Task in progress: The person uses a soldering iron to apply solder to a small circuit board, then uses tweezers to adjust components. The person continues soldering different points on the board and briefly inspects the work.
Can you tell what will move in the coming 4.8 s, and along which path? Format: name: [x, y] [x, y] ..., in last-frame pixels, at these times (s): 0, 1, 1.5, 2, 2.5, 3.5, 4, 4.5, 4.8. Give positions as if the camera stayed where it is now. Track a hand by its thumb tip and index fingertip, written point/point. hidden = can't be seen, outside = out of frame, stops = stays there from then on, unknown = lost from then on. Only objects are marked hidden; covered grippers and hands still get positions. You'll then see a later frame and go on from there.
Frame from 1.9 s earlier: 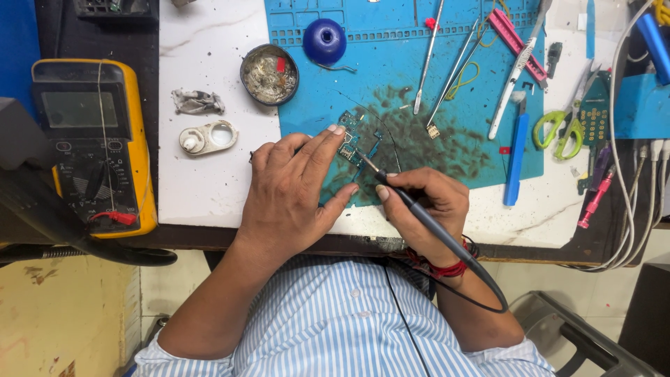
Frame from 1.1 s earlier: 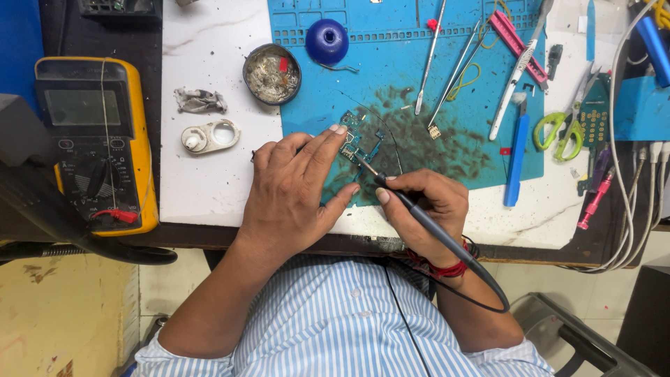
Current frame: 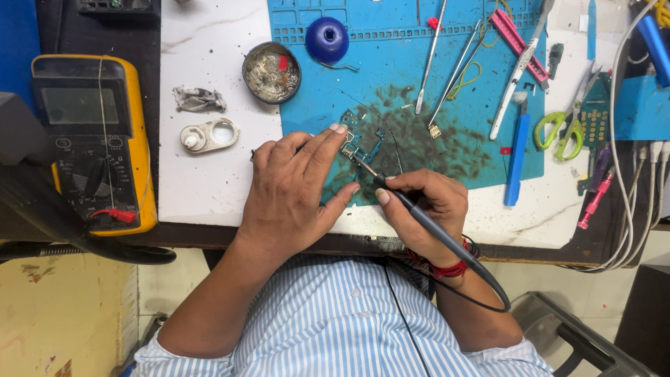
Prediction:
left hand: [354, 188]/[338, 130] [354, 188]/[337, 131] [354, 188]/[338, 130] [354, 190]/[337, 131] [352, 190]/[337, 130] [373, 327]/[376, 256] [238, 292]/[132, 274] [323, 269]/[303, 248] [347, 212]/[338, 160]
right hand: [383, 193]/[390, 182] [383, 195]/[390, 184] [382, 194]/[388, 185] [383, 194]/[390, 183] [396, 186]/[403, 176] unknown

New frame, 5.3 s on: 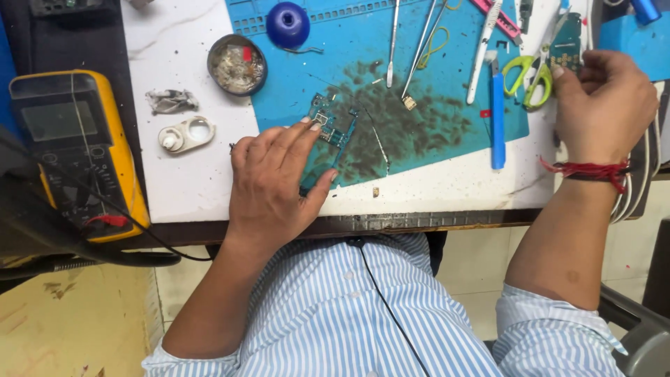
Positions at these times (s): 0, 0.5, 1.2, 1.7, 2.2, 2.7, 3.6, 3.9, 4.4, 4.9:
blue L-shaped circuit board: [332, 131] [333, 113] [300, 79] stops
green rectangular circuit board: [566, 54] [435, 141] [337, 135] [330, 128] [327, 123] [321, 131] [323, 153] [321, 139] [323, 127] [325, 125]
left hand: [330, 177]/[311, 128] [319, 163]/[308, 124] [317, 165]/[303, 112] [313, 154]/[300, 114] [311, 156]/[299, 114] [308, 155]/[300, 114] [308, 175]/[296, 129] [307, 161]/[294, 120] [316, 158]/[294, 116] [313, 157]/[287, 116]
right hand: [563, 76]/[591, 62] [464, 124]/[468, 119] [366, 153]/[370, 124] [362, 142]/[363, 117] [361, 137]/[361, 109] [351, 140]/[349, 116] [365, 154]/[359, 131] [356, 144]/[351, 118] [366, 129]/[360, 110] [370, 132]/[371, 114]

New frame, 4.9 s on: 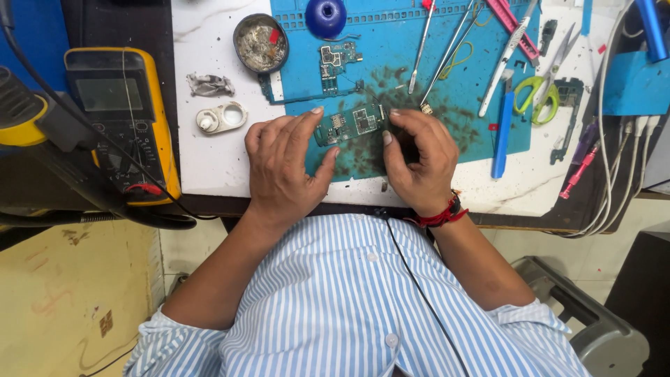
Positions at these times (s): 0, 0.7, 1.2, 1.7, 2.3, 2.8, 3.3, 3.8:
left hand: [335, 152]/[317, 110] [332, 149]/[315, 108] [332, 151]/[317, 111] [331, 151]/[317, 112] [331, 150]/[318, 112] [331, 149]/[324, 117] [331, 145]/[330, 122] [333, 150]/[325, 120]
right hand: [391, 134]/[395, 118] [366, 154]/[394, 172] [367, 157]/[397, 177] [364, 155]/[394, 176] [363, 155]/[392, 173] [358, 155]/[359, 131] [358, 150]/[358, 133] [362, 148]/[363, 139]

